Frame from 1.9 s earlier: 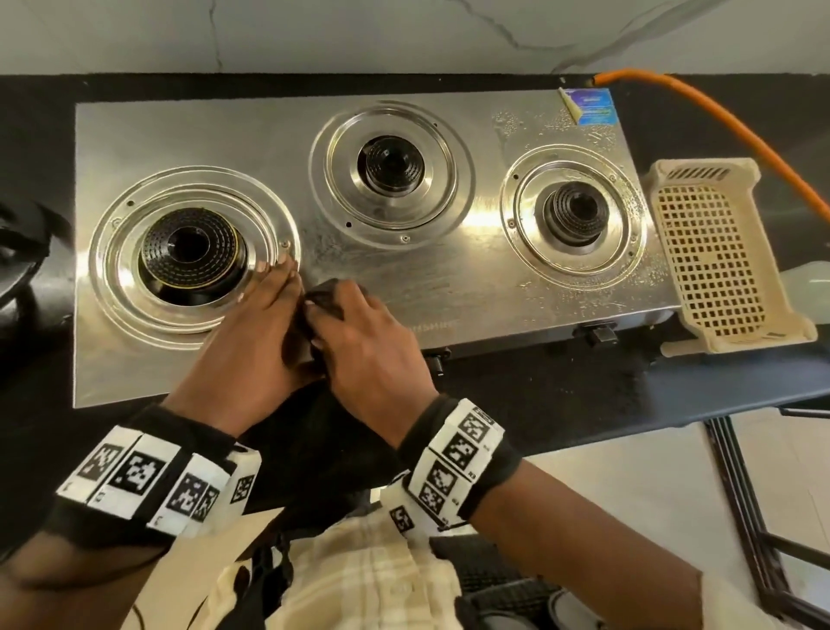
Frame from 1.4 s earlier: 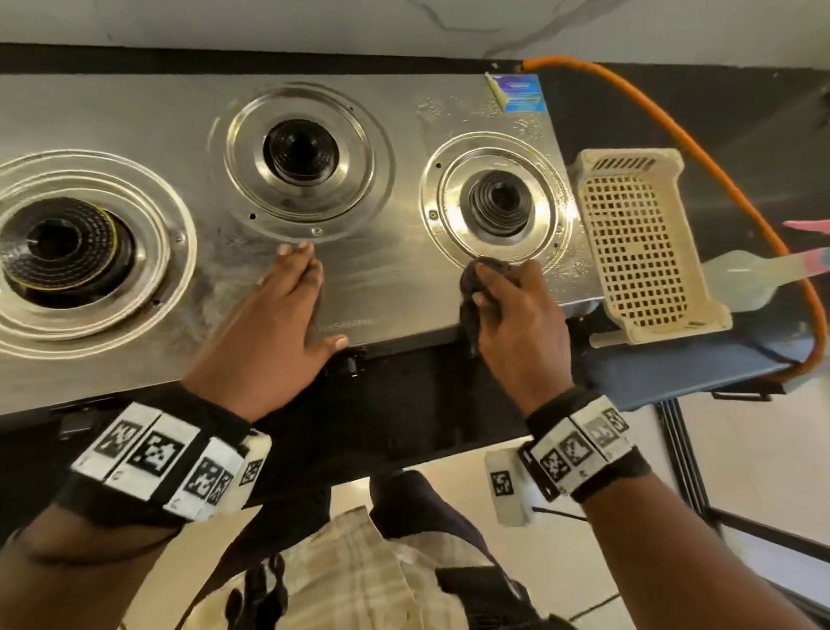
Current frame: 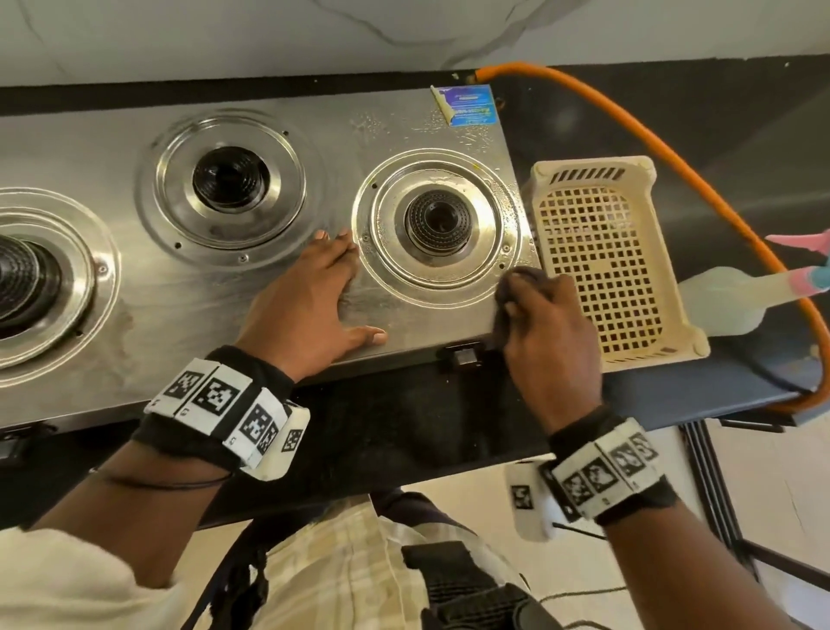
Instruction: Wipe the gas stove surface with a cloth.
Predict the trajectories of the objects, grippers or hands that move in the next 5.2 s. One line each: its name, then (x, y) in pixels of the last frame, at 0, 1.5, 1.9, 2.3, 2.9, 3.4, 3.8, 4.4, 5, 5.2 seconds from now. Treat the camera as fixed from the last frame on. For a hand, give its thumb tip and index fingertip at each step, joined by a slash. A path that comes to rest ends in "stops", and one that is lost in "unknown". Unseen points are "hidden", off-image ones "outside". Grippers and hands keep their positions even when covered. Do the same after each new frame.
dark cleaning cloth: (514, 291) (319, 192) (308, 122) (387, 99) (305, 123) (328, 107) (324, 129) (475, 134) (490, 176) (509, 227)
left hand: (386, 334)/(354, 242) (294, 332)/(228, 231) (341, 317)/(296, 208) (359, 304)/(311, 198) (367, 306)/(322, 186) (368, 304)/(319, 190) (368, 306)/(331, 197) (369, 300)/(323, 186) (369, 302)/(321, 190) (369, 301)/(330, 189)
right hand: (509, 303)/(509, 282) (320, 193)/(317, 191) (297, 150)/(312, 144) (401, 100)/(398, 101) (317, 138)/(308, 132) (342, 120)/(331, 111) (331, 126)/(307, 122) (484, 139)/(466, 123) (498, 186)/(487, 165) (513, 242)/(509, 219)

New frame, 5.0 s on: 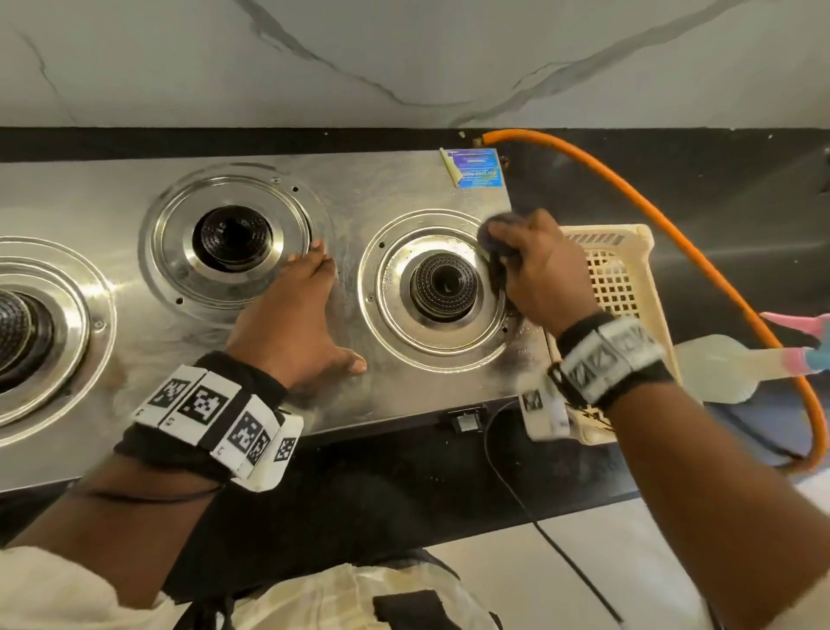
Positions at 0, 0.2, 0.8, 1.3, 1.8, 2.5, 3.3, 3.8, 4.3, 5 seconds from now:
dark cleaning cloth: (495, 242) (512, 292) (503, 272) (501, 264) (493, 334) (509, 318) (499, 352) (497, 357) (426, 365) (354, 330)
left hand: (372, 366)/(328, 251) (372, 366)/(337, 250) (420, 329)/(411, 262) (417, 327)/(412, 262) (416, 328)/(412, 264) (417, 326)/(412, 259) (417, 327)/(412, 262) (421, 329)/(415, 260) (378, 371)/(358, 278) (354, 403)/(333, 293)
right hand: (503, 253)/(493, 231) (517, 308)/(512, 283) (512, 284)/(503, 262) (510, 266)/(497, 254) (489, 352)/(485, 326) (507, 331)/(503, 314) (496, 376)/(497, 345) (487, 380)/(493, 345) (418, 403)/(419, 361) (356, 363)/(349, 330)

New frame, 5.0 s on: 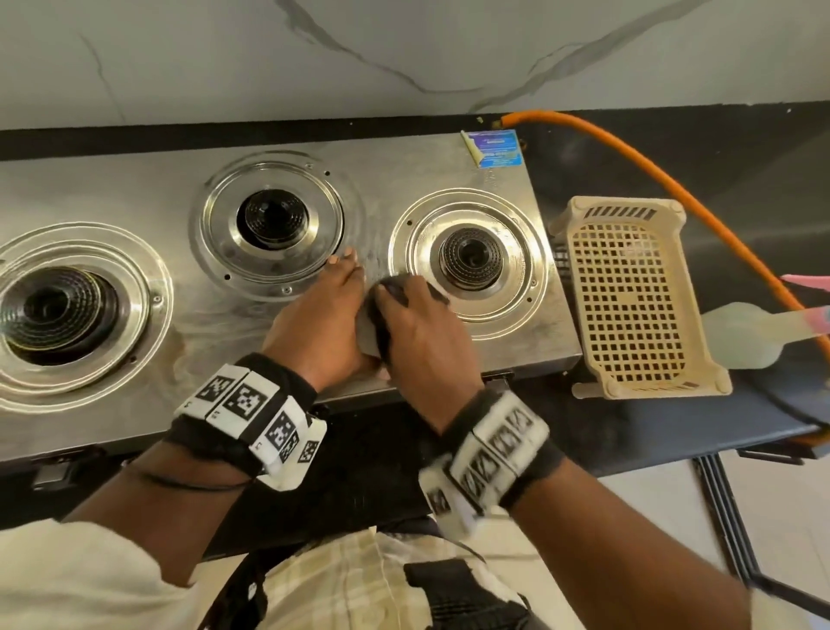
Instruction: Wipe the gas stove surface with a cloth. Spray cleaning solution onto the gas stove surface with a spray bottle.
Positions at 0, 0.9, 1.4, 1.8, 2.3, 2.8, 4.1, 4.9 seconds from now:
dark cleaning cloth: (388, 300) (529, 237) (511, 197) (548, 299) (544, 307) stops
spray bottle with blue and pink trigger head: (773, 330) (773, 330) (773, 330) (773, 330) (773, 330) (781, 316) (531, 387) (645, 287)
left hand: (390, 367)/(367, 266) (443, 343)/(443, 281) (447, 342)/(446, 283) (459, 355)/(457, 283) (516, 412)/(530, 323) (517, 397)/(520, 331) (398, 350)/(391, 286) (405, 339)/(392, 272)
right hand: (390, 331)/(383, 301) (541, 248)/(528, 227) (527, 207)/(507, 186) (543, 321)/(547, 280) (783, 350)/(820, 370) (784, 278)/(785, 285) (478, 325)/(498, 327) (607, 231)/(622, 233)

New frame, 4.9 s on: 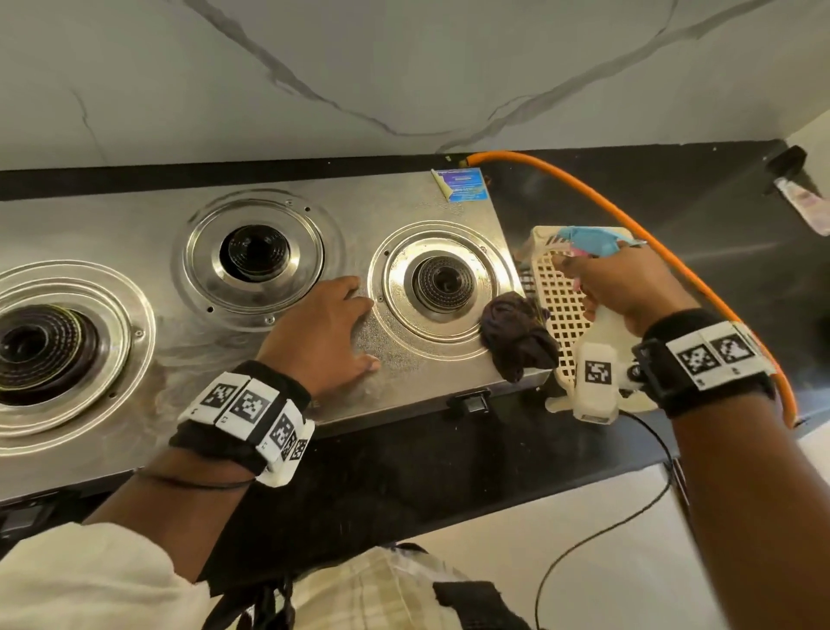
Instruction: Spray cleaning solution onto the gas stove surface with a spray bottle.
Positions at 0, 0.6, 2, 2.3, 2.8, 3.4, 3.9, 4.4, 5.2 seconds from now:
spray bottle with blue and pink trigger head: (602, 305) (535, 432) (352, 227) (275, 282) (260, 460) (112, 384) (163, 211) (242, 339) (461, 458)
left hand: (385, 363)/(371, 299) (353, 388)/(335, 314) (210, 439)/(188, 384) (197, 449)/(179, 391) (58, 502)/(54, 453) outside outside (16, 484)/outside (230, 441)/(219, 380)
right hand: (564, 257)/(578, 257) (468, 386)/(485, 375) (261, 192)/(286, 189) (198, 232)/(217, 229) (133, 462)/(162, 460) outside (41, 196)/(81, 178) (122, 317)/(149, 314) (373, 413)/(394, 402)

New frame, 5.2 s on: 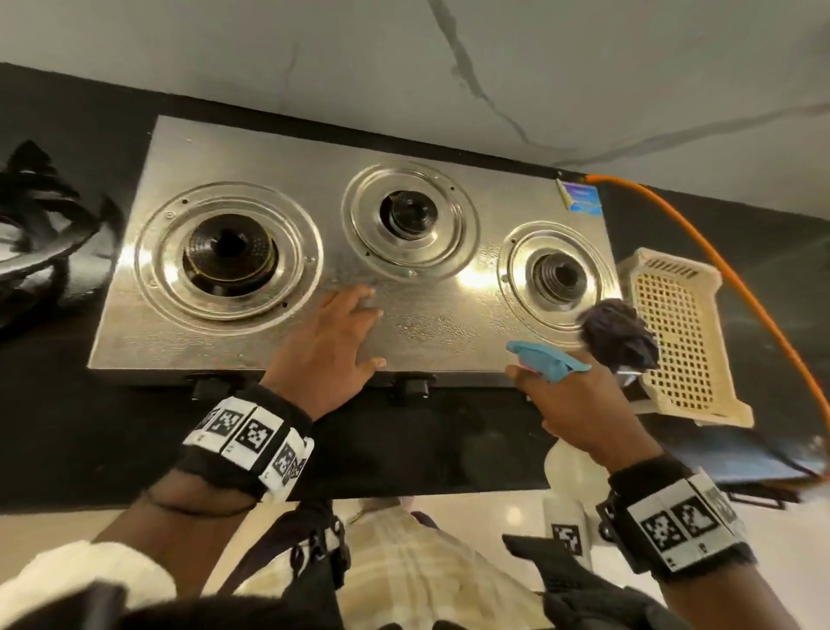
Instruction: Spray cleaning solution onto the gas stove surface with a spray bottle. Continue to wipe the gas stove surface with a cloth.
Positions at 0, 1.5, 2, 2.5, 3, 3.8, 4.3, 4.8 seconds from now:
dark cleaning cloth: (619, 335) (619, 335) (619, 335) (591, 323) (494, 325) (510, 323) (373, 319) (347, 322)
spray bottle with blue and pink trigger head: (568, 426) (797, 364) (775, 375) (775, 375) (775, 375) (775, 375) hidden hidden
left hand: (381, 365)/(376, 313) (521, 361)/(503, 310) (522, 358)/(506, 300) (495, 363)/(461, 287) (463, 365)/(451, 292) (422, 369)/(415, 292) (327, 374)/(334, 312) (202, 370)/(192, 318)
right hand: (513, 367)/(525, 364) outside (774, 390)/(773, 394) (588, 334)/(593, 315) (490, 351)/(482, 330) (510, 334)/(507, 322) (363, 351)/(358, 330) (347, 342)/(343, 311)

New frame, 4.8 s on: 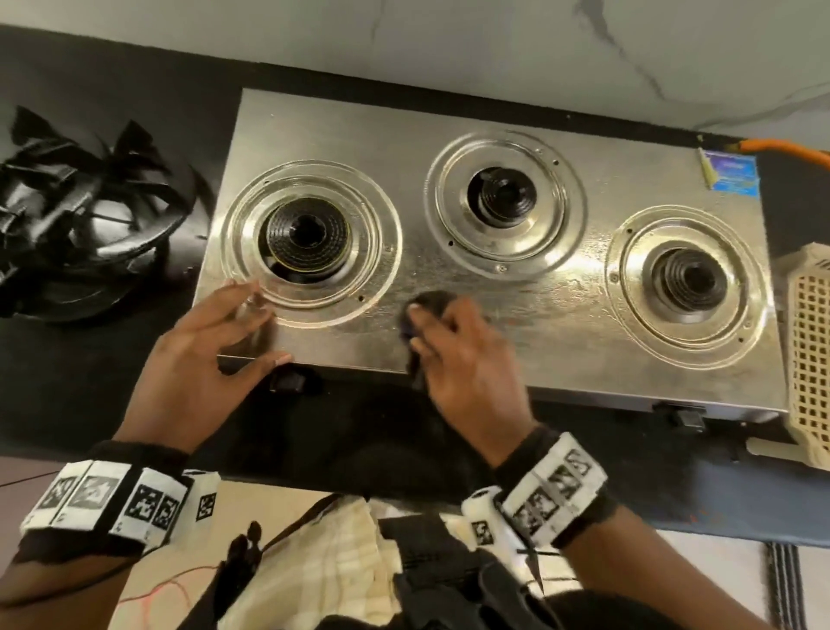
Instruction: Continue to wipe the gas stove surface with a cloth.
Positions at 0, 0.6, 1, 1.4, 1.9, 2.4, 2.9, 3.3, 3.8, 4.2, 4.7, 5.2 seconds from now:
dark cleaning cloth: (424, 321) (405, 305) (198, 303) (225, 336) (181, 331) (382, 304) (392, 277) (348, 166) (359, 292) (329, 175) (211, 239) (232, 288)
left hand: (279, 364)/(271, 309) (249, 359)/(218, 289) (212, 357)/(186, 295) (221, 375)/(183, 301) (212, 372)/(168, 290) (248, 362)/(208, 283) (281, 287)/(253, 222) (295, 293)/(266, 232) (296, 287)/(266, 226) (288, 288)/(265, 221) (280, 302)/(191, 230) (270, 336)/(230, 230)
right hand: (423, 346)/(421, 310) (404, 323)/(403, 289) (212, 327)/(195, 289) (237, 369)/(208, 335) (193, 356)/(174, 318) (383, 314)/(382, 280) (388, 277)/(385, 252) (348, 171)/(339, 152) (355, 302)/(352, 273) (335, 184)/(317, 183) (219, 251)/(203, 233) (246, 333)/(237, 304)

